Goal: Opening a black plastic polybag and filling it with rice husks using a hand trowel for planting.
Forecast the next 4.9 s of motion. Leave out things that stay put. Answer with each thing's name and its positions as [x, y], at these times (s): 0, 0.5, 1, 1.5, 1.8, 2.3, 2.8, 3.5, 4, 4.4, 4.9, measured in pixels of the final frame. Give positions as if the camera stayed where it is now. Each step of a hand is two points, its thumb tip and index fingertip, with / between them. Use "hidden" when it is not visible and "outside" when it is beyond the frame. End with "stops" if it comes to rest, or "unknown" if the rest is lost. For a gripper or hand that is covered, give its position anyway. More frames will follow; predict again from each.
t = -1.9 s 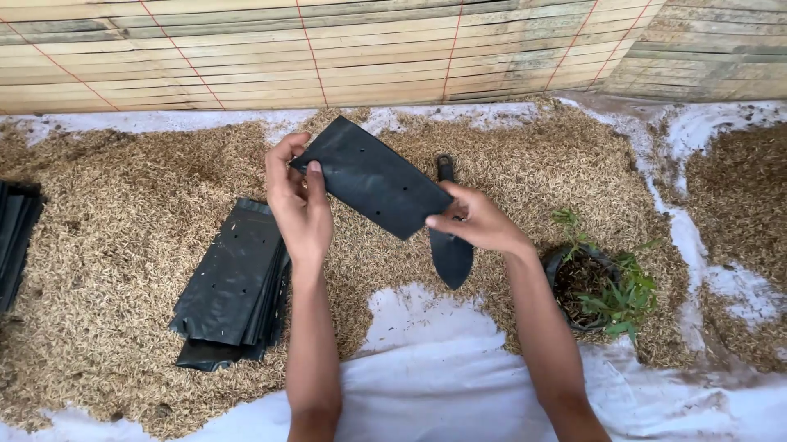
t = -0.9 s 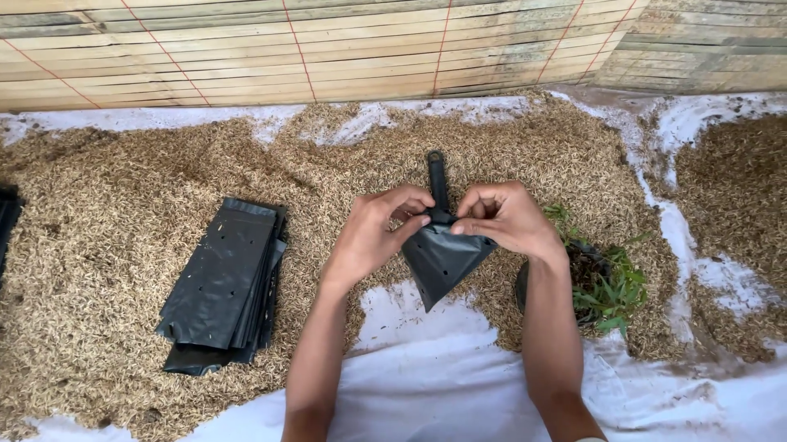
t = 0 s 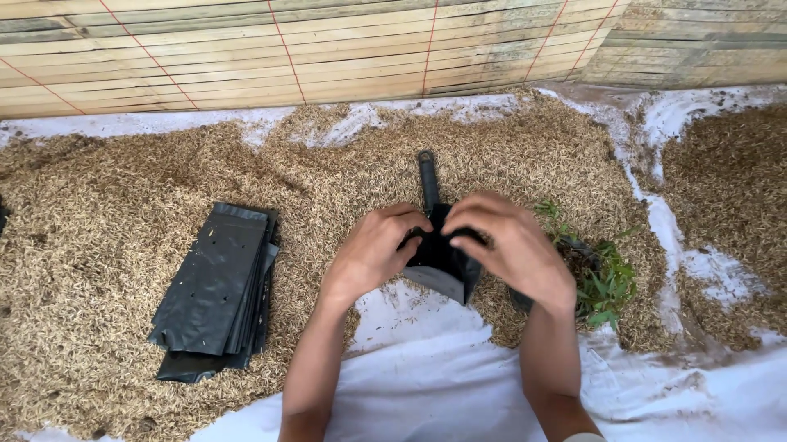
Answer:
black plastic polybag: [441, 260] [434, 274] [431, 279] [434, 294] [434, 284] [429, 293] [413, 296] [412, 279] stops
black hand trowel: [433, 206] [433, 206] [433, 206] [433, 206] [433, 206] [433, 206] [433, 206] [436, 213] [459, 210] [507, 190] [553, 183]
left hand: [416, 242]/[426, 234] [409, 243]/[432, 236] [409, 242]/[441, 240] [409, 248]/[431, 252] [410, 251]/[429, 259] [409, 250]/[426, 251] [399, 244]/[409, 243] [389, 250]/[394, 236] [381, 250]/[389, 242] [383, 249]/[394, 253] [388, 250]/[399, 245]
right hand: [454, 242]/[441, 228] [459, 282]/[428, 265] [429, 309]/[421, 308] [431, 296]/[423, 297] [414, 289]/[402, 281] [411, 296]/[406, 286] [412, 295]/[397, 289] [426, 220]/[440, 190] [449, 212]/[464, 194] [499, 199]/[513, 171] [563, 164]/[589, 148]

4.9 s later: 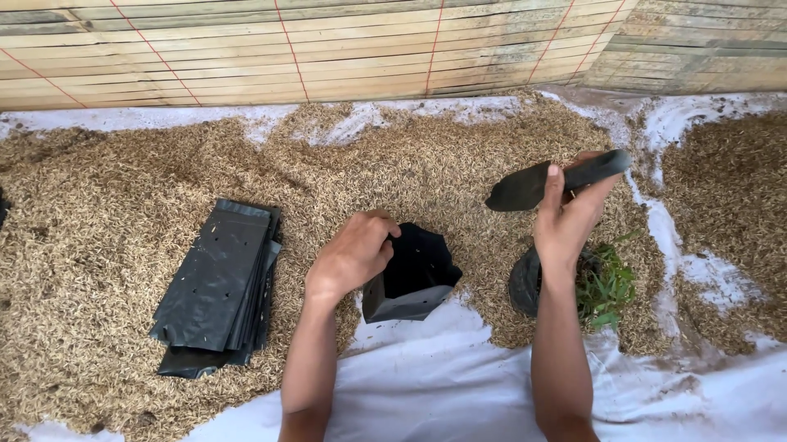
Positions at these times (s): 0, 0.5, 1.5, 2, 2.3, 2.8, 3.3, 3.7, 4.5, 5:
black hand trowel: [553, 182] [526, 181] [522, 185] [508, 187] [521, 187] [512, 186] [480, 205] [524, 183] [509, 183] [505, 181]
left hand: [388, 247]/[398, 242] [394, 247]/[404, 236] [390, 242]/[394, 228] [391, 235]/[402, 227] [388, 232]/[397, 219] [385, 231]/[393, 215] [387, 231]/[395, 214] [384, 238]/[395, 220] [383, 238]/[389, 223] [383, 238]/[391, 225]
right hand: [562, 164]/[588, 148] [539, 170]/[586, 157] [535, 173]/[593, 154] [520, 177]/[567, 160] [543, 176]/[596, 160] [546, 172]/[595, 157] [491, 193]/[544, 147] [558, 171]/[628, 162] [529, 176]/[579, 167] [527, 175]/[575, 165]

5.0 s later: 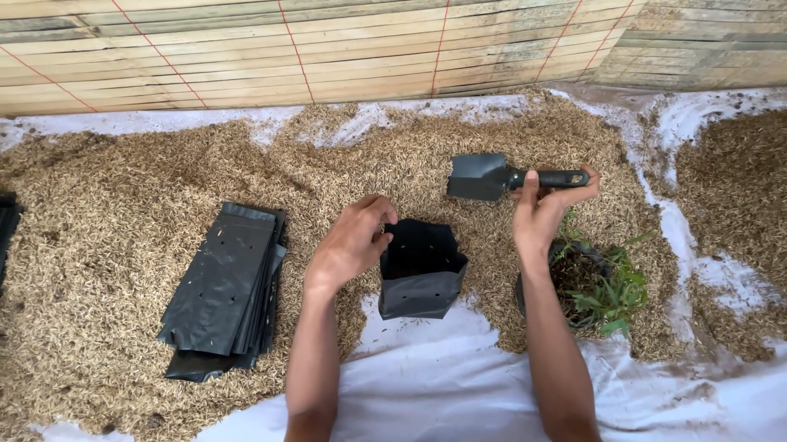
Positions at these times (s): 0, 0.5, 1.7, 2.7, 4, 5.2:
black plastic polybag: [421, 269] [419, 269] [423, 272] [423, 270] [424, 273] [429, 285]
black hand trowel: [510, 178] [499, 180] [483, 185] [553, 191] [492, 190] [469, 260]
left hand: [386, 236]/[394, 223] [387, 235]/[394, 225] [380, 251]/[397, 246] [372, 253]/[384, 250] [378, 261]/[392, 257] [404, 253]/[409, 248]
right hand: [534, 171]/[583, 161] [520, 169]/[566, 163] [505, 175]/[548, 164] [588, 188]/[648, 167] [526, 178]/[564, 163] [485, 269]/[491, 242]

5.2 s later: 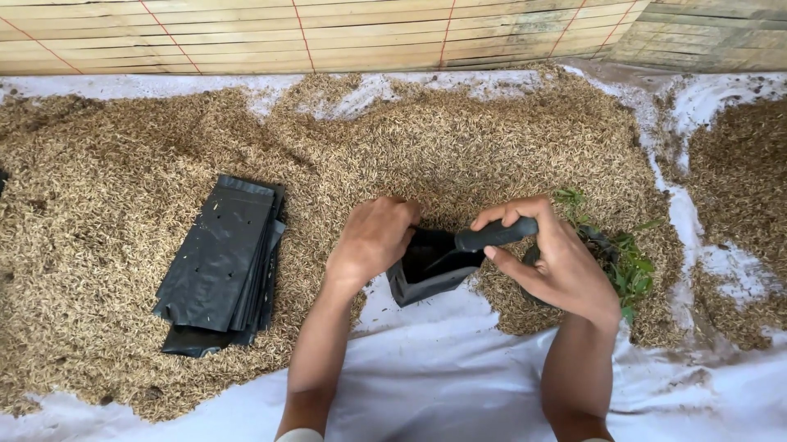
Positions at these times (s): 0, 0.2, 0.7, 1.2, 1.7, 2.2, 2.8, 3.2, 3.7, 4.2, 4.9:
black plastic polybag: [432, 265] [440, 271] [450, 281] [459, 288] [450, 281] [454, 286] [468, 282] stops
black hand trowel: [477, 242] [495, 227] [480, 246] [481, 264] [462, 251] [483, 260] [483, 254] [483, 252] [493, 255] [489, 257] [495, 279]
left hand: [407, 231]/[412, 226] [407, 257]/[416, 239] [415, 246]/[431, 232] [414, 248]/[424, 234] [416, 242]/[430, 228] [409, 262]/[426, 241] [422, 255]/[434, 235] [415, 240]/[429, 240] [441, 234]/[443, 238] [435, 232]/[438, 238] [448, 245]/[468, 228]
right hand: [493, 252]/[503, 224] [513, 237]/[523, 212] [502, 256]/[505, 232] [503, 273]/[507, 244] [482, 264]/[485, 242] [500, 273]/[525, 241] [496, 266]/[500, 239] [490, 268]/[482, 242] [506, 279]/[493, 253] [500, 278]/[482, 258] [514, 301]/[519, 262]

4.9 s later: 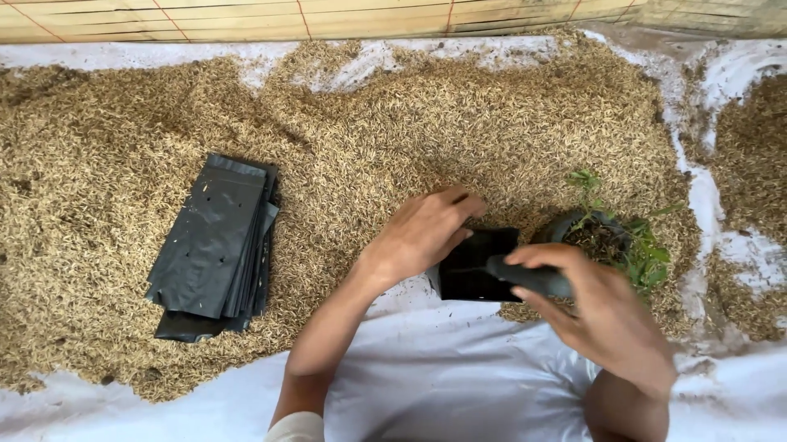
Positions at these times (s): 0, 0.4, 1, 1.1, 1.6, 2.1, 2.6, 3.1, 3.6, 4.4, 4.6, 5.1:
black plastic polybag: [475, 265] [472, 268] [475, 269] [477, 268] [482, 265] [485, 273] [426, 220] [382, 195] [375, 196] [404, 244] [418, 259] [466, 258]
black hand trowel: [504, 269] [487, 271] [500, 260] [504, 262] [496, 253] [647, 296] [526, 325] [476, 251] [507, 207] [494, 244] [488, 226] [513, 184]
left hand: [454, 229]/[477, 211] [464, 218]/[470, 223] [453, 223]/[462, 212] [451, 230]/[458, 209] [442, 216]/[451, 214] [449, 323]/[450, 289] [385, 218]/[392, 204] [354, 214]/[345, 196] [350, 215]/[339, 198] [371, 248]/[377, 240] [385, 258]/[396, 251] [433, 257]/[454, 243]
right hand: [524, 293]/[531, 252] [495, 295]/[492, 267] [511, 282]/[510, 255] [517, 288]/[516, 261] [503, 273]/[508, 250] [680, 327]/[746, 324] [545, 356]/[556, 339] [483, 263]/[481, 234] [530, 232]/[515, 240] [498, 259]/[499, 244] [510, 237]/[506, 225] [510, 165]/[554, 147]

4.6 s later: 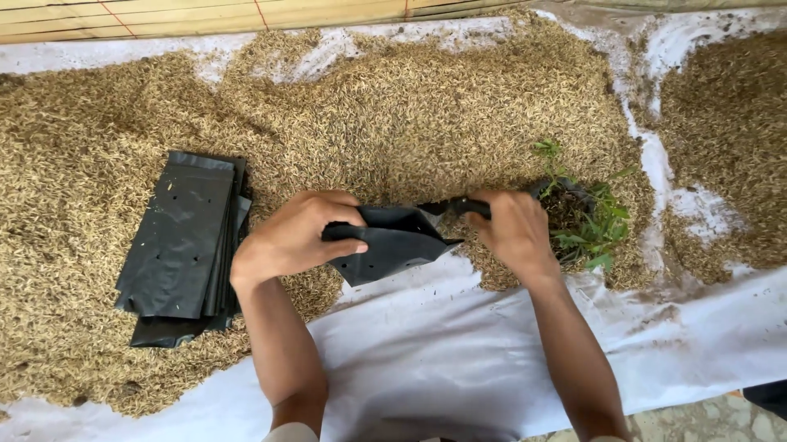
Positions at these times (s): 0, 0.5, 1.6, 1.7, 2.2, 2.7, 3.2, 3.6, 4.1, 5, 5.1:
black plastic polybag: [389, 242] [436, 238] [439, 225] [437, 222] [434, 212] [436, 219] [433, 215] stops
black hand trowel: [455, 206] [475, 162] [498, 139] [493, 142] [514, 144] [510, 165] [551, 147] [494, 144] [459, 149] [539, 153] [561, 138]
left hand: [355, 244]/[365, 236] [404, 240]/[424, 225] [397, 259]/[410, 244] [400, 250]/[404, 246] [400, 241]/[409, 241] [400, 238]/[410, 235] [398, 241]/[406, 238] [398, 241]/[409, 240] [400, 241]/[411, 241] [397, 241]/[402, 240] [396, 242]/[404, 240]
right hand: [477, 214]/[473, 203] [470, 143]/[510, 123] [511, 122]/[554, 106] [511, 122]/[552, 107] [558, 127]/[598, 121] [536, 140]/[589, 118] [579, 136]/[625, 145] [510, 131]/[552, 132] [484, 140]/[512, 137] [595, 131]/[644, 145] [604, 133]/[658, 144]

